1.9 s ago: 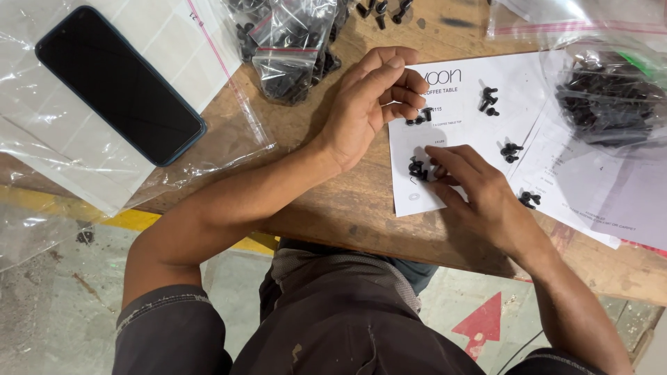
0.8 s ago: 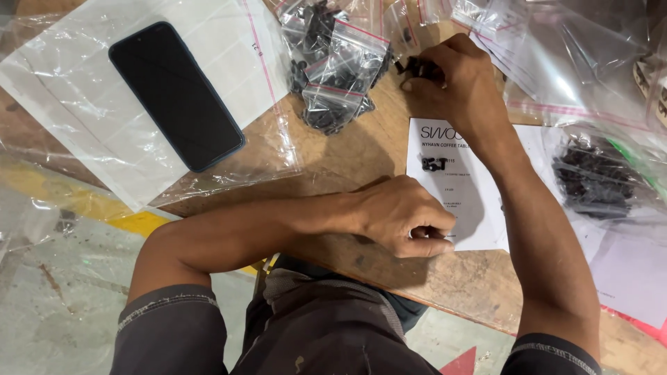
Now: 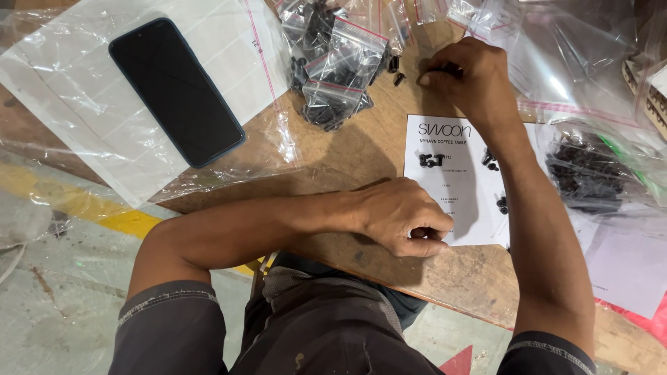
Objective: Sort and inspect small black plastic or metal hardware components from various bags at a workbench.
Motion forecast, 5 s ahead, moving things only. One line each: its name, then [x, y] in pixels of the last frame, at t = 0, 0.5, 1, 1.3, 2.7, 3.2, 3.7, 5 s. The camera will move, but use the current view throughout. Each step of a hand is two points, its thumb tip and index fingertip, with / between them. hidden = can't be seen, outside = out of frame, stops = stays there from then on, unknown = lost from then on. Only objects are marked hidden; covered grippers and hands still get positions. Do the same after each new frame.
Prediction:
bunch of black screws: [450, 69] [465, 79] [505, 52] [466, 81] hidden hidden hidden [438, 60]
right hand: [424, 79]/[431, 64] [447, 82]/[444, 67] [515, 45]/[515, 45] [452, 71]/[445, 70] [521, 302]/[518, 305] [389, 358]/[389, 357] [609, 346]/[613, 351] [514, 10]/[428, 28]

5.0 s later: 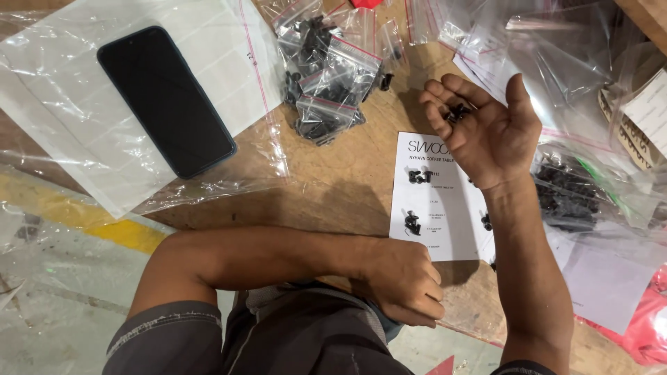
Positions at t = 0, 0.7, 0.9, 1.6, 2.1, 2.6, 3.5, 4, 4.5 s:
bunch of black screws: [456, 112] hidden hidden [530, 86] [532, 170] [513, 240] [471, 255] [452, 262] [439, 264]
left hand: [432, 327]/[420, 307] [429, 297]/[427, 290] [428, 272]/[417, 264] [450, 324]/[429, 299] [443, 325]/[427, 309] [444, 324]/[432, 304] [439, 338]/[428, 316] [435, 337]/[422, 318] [445, 292]/[431, 277]
right hand: [520, 73]/[445, 81] [411, 88]/[411, 73] [418, 74]/[428, 67] [625, 65]/[554, 55] [658, 162]/[543, 136] [621, 242]/[528, 213] [461, 278]/[463, 260] [451, 287]/[448, 257] [449, 281]/[458, 253]

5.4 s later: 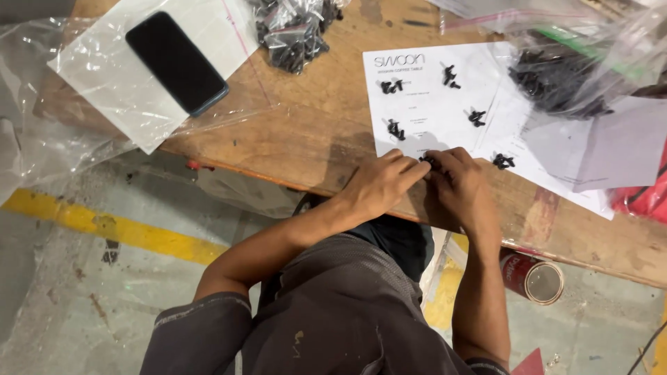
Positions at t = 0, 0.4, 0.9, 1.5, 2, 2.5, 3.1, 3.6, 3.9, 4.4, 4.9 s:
bunch of black screws: [428, 160] [432, 169] [429, 167] [463, 135] stops
small clear zip bag: hidden hidden hidden hidden outside outside [410, 149] [395, 168] [402, 160] [408, 169] [403, 162]
left hand: [407, 177]/[423, 162] [409, 185]/[426, 167] [423, 179]/[426, 162] [416, 180]/[419, 170] [418, 172]/[419, 162] [411, 153]/[411, 144] [406, 137]/[399, 108] [386, 151]/[386, 141] [381, 152]/[386, 144] [403, 171]/[407, 155] [398, 163]/[393, 136]
right hand: [434, 177]/[430, 155] [432, 184]/[431, 160] [445, 173]/[456, 149] outside outside outside [422, 157]/[430, 126] [409, 171]/[403, 162] [422, 173]/[420, 160] [422, 170]/[416, 165] [411, 176]/[411, 175]

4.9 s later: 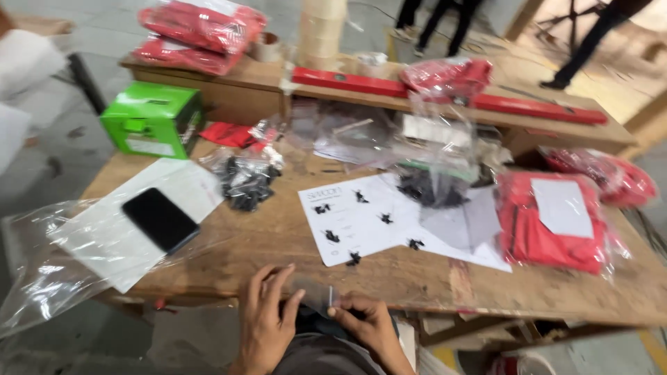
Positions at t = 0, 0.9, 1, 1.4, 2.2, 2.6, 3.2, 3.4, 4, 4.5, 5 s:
bunch of black screws: [353, 258] [353, 258] [353, 258] [353, 258] [353, 258] [353, 258] [353, 258] [353, 258] [353, 258] [345, 278] [344, 274]
small clear zip bag: [316, 297] [324, 303] [317, 291] [319, 300] [323, 319] [334, 330] [323, 321] [325, 330] [319, 313] [323, 312] [325, 314]
left hand: [303, 293]/[295, 273] [316, 316]/[320, 306] [316, 312]/[316, 305] [316, 308]/[318, 302] [327, 333]/[320, 330] [332, 348]/[328, 299] [337, 331]/[323, 305] [340, 340]/[326, 303] [337, 311]/[325, 297] stops

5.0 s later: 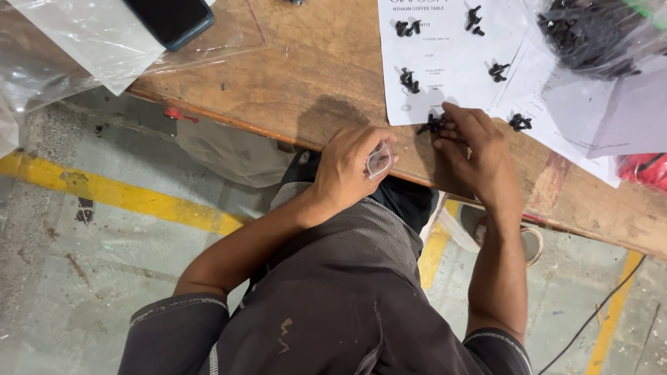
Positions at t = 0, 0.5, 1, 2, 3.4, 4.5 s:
bunch of black screws: [432, 125] [427, 132] [441, 131] [472, 128] hidden [418, 136]
small clear zip bag: [379, 160] [380, 162] [380, 162] [385, 156] [411, 126] [413, 123]
left hand: [397, 159]/[392, 139] [397, 160]/[392, 140] [398, 160]/[394, 142] [405, 162]/[400, 140] [437, 125]/[418, 92] [434, 122]/[420, 98]
right hand: [437, 145]/[443, 107] [425, 140]/[422, 116] [436, 129]/[434, 120] [513, 112]/[472, 97] [439, 125]/[422, 127] [446, 112]/[431, 108]

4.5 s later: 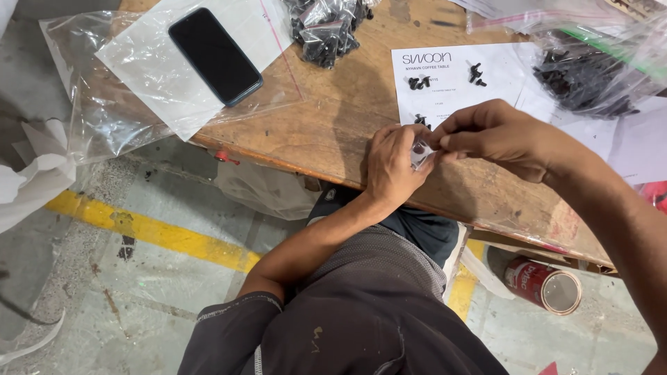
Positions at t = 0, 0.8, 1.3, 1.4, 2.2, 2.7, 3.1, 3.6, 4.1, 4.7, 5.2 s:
small clear zip bag: [420, 154] [421, 153] [422, 152] [423, 150] [409, 153] [400, 156] [402, 155] [409, 157] [410, 161] [404, 155] [404, 157]
bunch of black screws: [421, 121] [421, 121] [421, 121] [421, 121] [421, 121] [421, 128] [441, 121] [408, 153] [395, 155] hidden hidden
left hand: [438, 154]/[424, 133] [442, 158]/[423, 128] [443, 158]/[424, 129] [442, 158]/[424, 130] [434, 152]/[415, 133] [416, 153]/[405, 132] [416, 155]/[406, 132] [425, 161]/[411, 134] [426, 163]/[411, 132] [425, 155]/[408, 137] [425, 157]/[407, 139]
right hand: [445, 140]/[433, 139] [434, 149]/[423, 139] [438, 148]/[426, 138] [441, 143]/[428, 137] [473, 108]/[458, 98] [425, 139]/[417, 121] [437, 132]/[431, 118] [419, 162]/[407, 145] [409, 162]/[401, 150] [429, 107]/[425, 78] [420, 98]/[412, 86]

